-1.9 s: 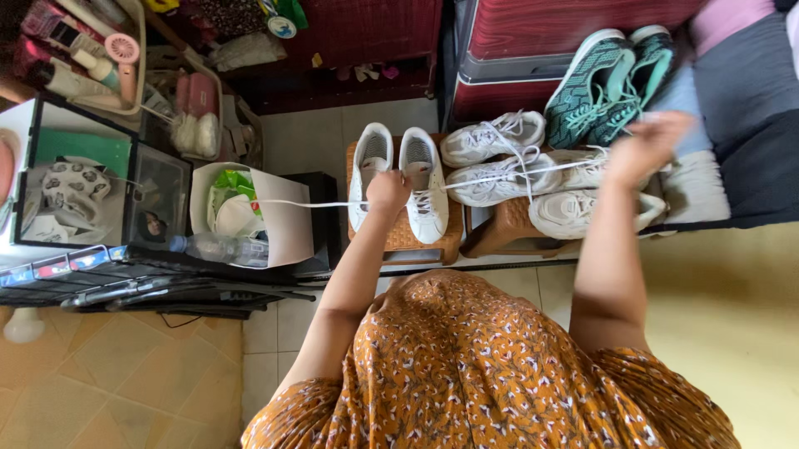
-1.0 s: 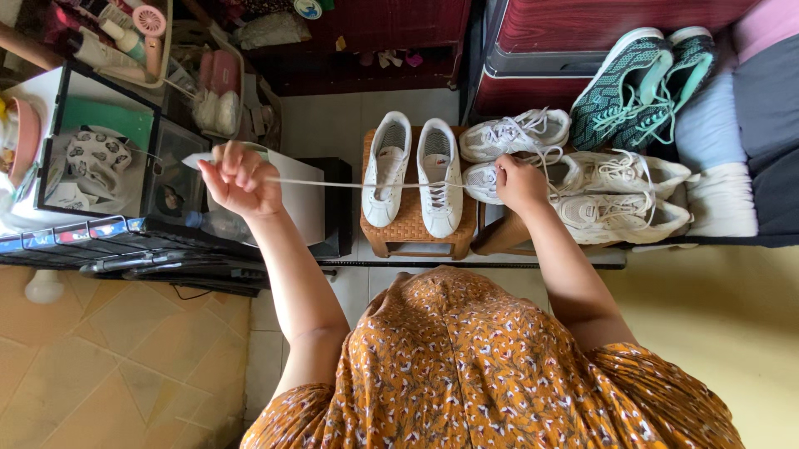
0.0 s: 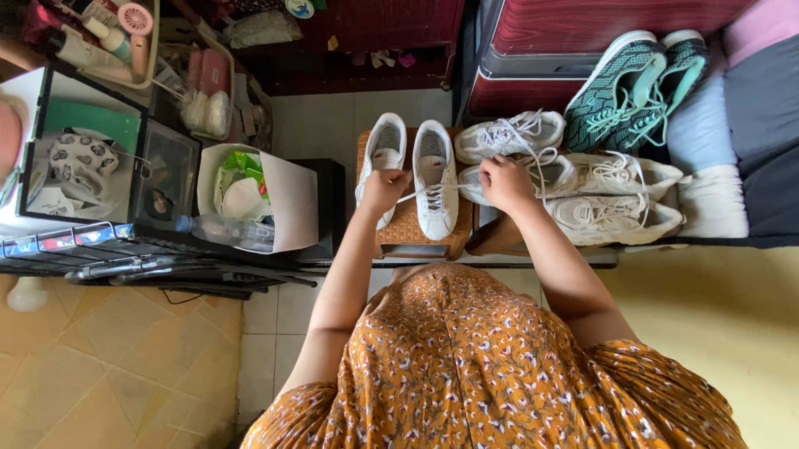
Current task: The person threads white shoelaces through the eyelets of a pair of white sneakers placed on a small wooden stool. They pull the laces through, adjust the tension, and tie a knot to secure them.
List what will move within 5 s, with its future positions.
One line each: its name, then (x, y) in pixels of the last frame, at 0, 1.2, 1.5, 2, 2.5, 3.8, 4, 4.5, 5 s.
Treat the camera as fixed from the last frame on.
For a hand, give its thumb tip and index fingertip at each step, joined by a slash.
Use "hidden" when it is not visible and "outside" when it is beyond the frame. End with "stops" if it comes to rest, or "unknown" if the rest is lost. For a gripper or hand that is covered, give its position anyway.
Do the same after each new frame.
left hand: (407, 178)/(407, 175) (409, 190)/(407, 189) (408, 187)/(406, 188) (414, 182)/(408, 186) (423, 175)/(408, 177) (430, 201)/(432, 190) (429, 174)/(433, 171) (433, 181)/(437, 178) (369, 137)/(376, 129)
right hand: (483, 175)/(484, 173) (447, 178)/(448, 175) (430, 184)/(427, 181) (430, 184)/(427, 182) (512, 133)/(510, 133) (453, 181)/(454, 177) (450, 181)/(452, 177) (447, 180)/(449, 175) (444, 176)/(439, 178)

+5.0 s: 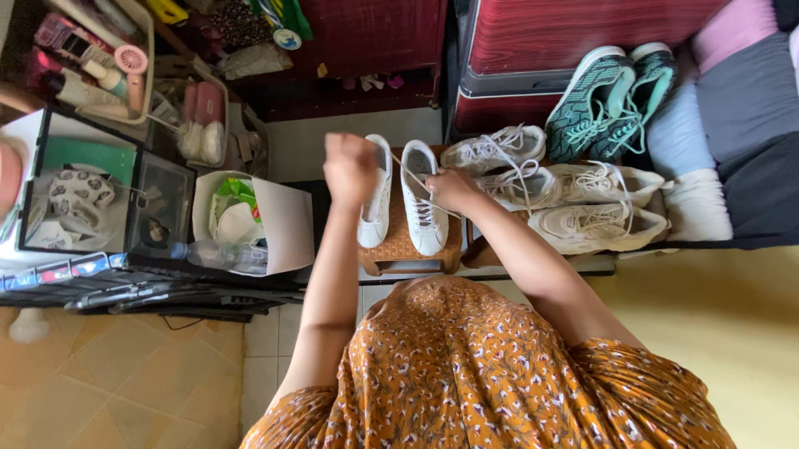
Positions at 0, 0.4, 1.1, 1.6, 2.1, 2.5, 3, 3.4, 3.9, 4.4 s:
white shoelace: (422, 205) (415, 198) (425, 206) (435, 199) (427, 207) (427, 210) (428, 207) (426, 208) (421, 200) (412, 187)
left hand: (360, 157)/(366, 150) (241, 181)/(248, 183) (412, 197)/(406, 187) (411, 203)/(407, 202) (425, 190)/(429, 184) (427, 194)/(430, 187) (428, 192)/(431, 186) (426, 189)/(428, 185) (403, 168)/(402, 164) (282, 108)/(282, 100)
right hand: (437, 190)/(432, 193) (431, 187)/(428, 189) (447, 201)/(452, 205) (660, 106)/(638, 130) (447, 186)/(443, 184) (443, 192)/(441, 189) (442, 192)/(441, 178) (436, 186)/(433, 173) (434, 178)/(432, 182) (431, 179)/(429, 182)

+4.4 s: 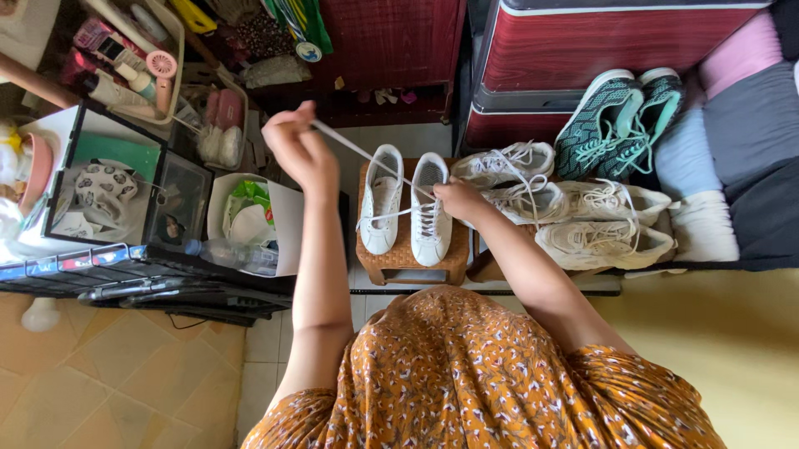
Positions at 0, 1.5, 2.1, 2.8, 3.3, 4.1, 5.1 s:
left hand: (302, 125)/(302, 118) (248, 203)/(255, 207) (414, 207)/(408, 197) (422, 206)/(421, 194) (419, 201)/(423, 193) (432, 190)/(442, 187) (415, 179)/(404, 182)
right hand: (441, 197)/(439, 199) (428, 199)/(423, 198) (428, 203)/(423, 197) (454, 181)/(453, 180) (537, 152)/(542, 149) (459, 194)/(472, 200) (430, 164)/(428, 161)

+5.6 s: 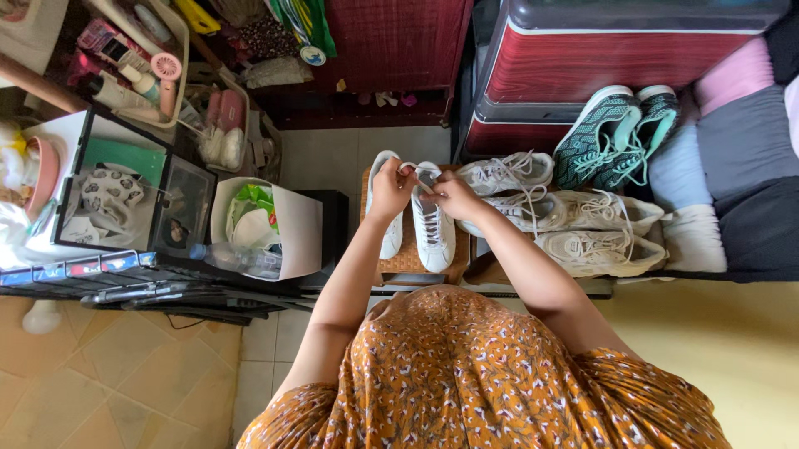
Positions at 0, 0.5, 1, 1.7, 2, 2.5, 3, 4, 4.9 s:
white shoelace: (429, 210) (435, 208) (443, 208) (443, 222) (442, 227) (440, 226) (448, 228) (439, 215) (437, 209)
left hand: (413, 172)/(404, 172) (423, 174)/(411, 175) (415, 186)/(413, 196) (357, 215)/(339, 208) (426, 221)/(417, 211) (414, 224)/(409, 228) (434, 191)/(433, 194) (426, 202)/(427, 196) (408, 202)/(407, 190)
right hand: (424, 199)/(429, 196) (433, 200)/(429, 195) (470, 173)/(456, 181) (465, 209)/(466, 196) (447, 228)/(445, 217) (455, 216)/(455, 216) (451, 182)/(445, 191) (439, 203)/(435, 198) (448, 199)/(451, 198)

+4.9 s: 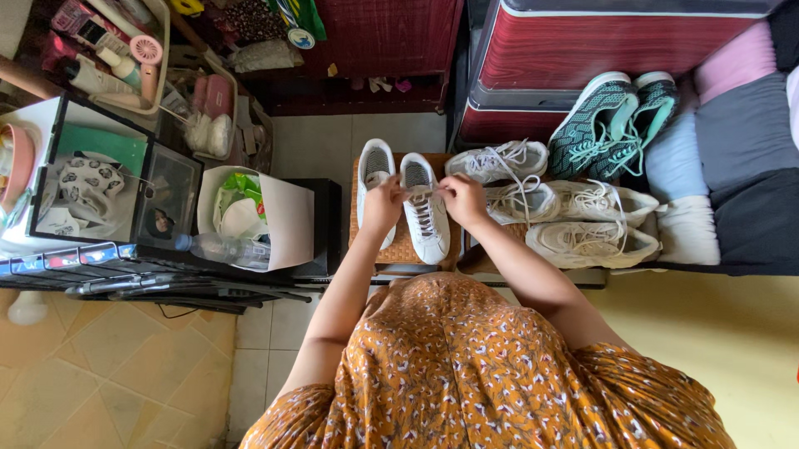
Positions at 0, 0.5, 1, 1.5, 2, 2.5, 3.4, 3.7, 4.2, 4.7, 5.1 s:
white leather sneaker: (424, 210) (424, 210) (432, 204) (434, 205) (437, 203) (405, 189) stops
white shoelace: (422, 201) (425, 202) (388, 199) stops
white shoelace: (621, 216) (621, 216) (621, 216) (621, 216) (621, 216) (621, 216) (547, 208) (549, 200) (348, 299) (345, 384) (342, 350)
left hand: (398, 192)/(398, 180) (389, 213)/(394, 209) (446, 205)/(405, 165) (452, 193)/(409, 165) (451, 206)/(424, 158) (405, 174)/(405, 158) (533, 198)/(528, 216) (501, 162)/(509, 161) (275, 257)/(274, 260) (333, 314)/(329, 285) (350, 297)/(357, 309)
right hand: (439, 190)/(442, 189) (467, 185)/(466, 184) (425, 177)/(427, 174) (419, 182)/(431, 185) (438, 178)/(440, 178) (489, 130)/(493, 127) (540, 211)/(549, 203) (548, 206)/(551, 193) (501, 236)/(502, 244) (389, 281)/(388, 277) (392, 293)/(397, 294)

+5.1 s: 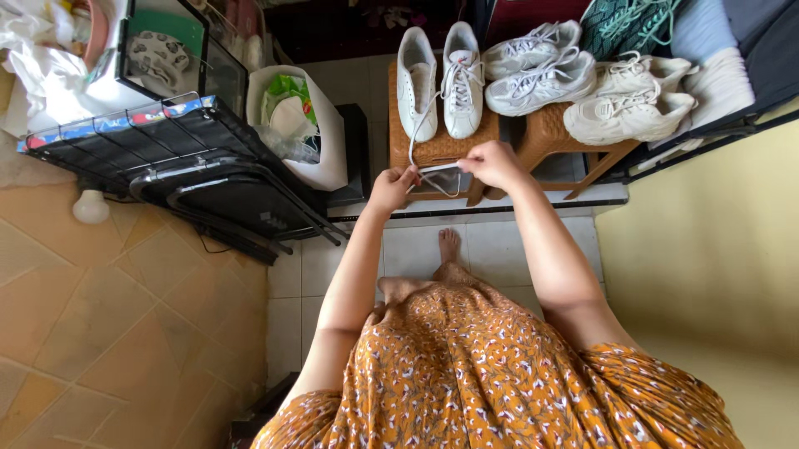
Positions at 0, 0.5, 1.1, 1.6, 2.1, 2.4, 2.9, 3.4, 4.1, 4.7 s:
white leather sneaker: (417, 85) (417, 85) (417, 85) (402, 100) (403, 103) (404, 103) (398, 102) (399, 102) (403, 106) (396, 101)
white shoelace: (431, 172) (442, 200) (408, 125) (410, 118) (412, 117) (411, 115) (422, 152) (423, 148) (422, 148) (419, 142)
left hand: (418, 166)/(421, 184) (423, 175)/(420, 173) (391, 134)/(390, 133) (403, 125)/(408, 123) (409, 126)/(410, 125) (409, 127)/(411, 125) (402, 139)/(405, 122) (398, 129)/(389, 119) (399, 132)/(396, 126) (401, 131)/(395, 125)
right hand: (459, 159)/(463, 162) (453, 132)/(456, 136) (420, 131)/(422, 129) (422, 125)/(422, 124) (421, 128)/(423, 128) (419, 130)/(420, 128) (414, 126)/(413, 106) (410, 123)/(408, 123) stops

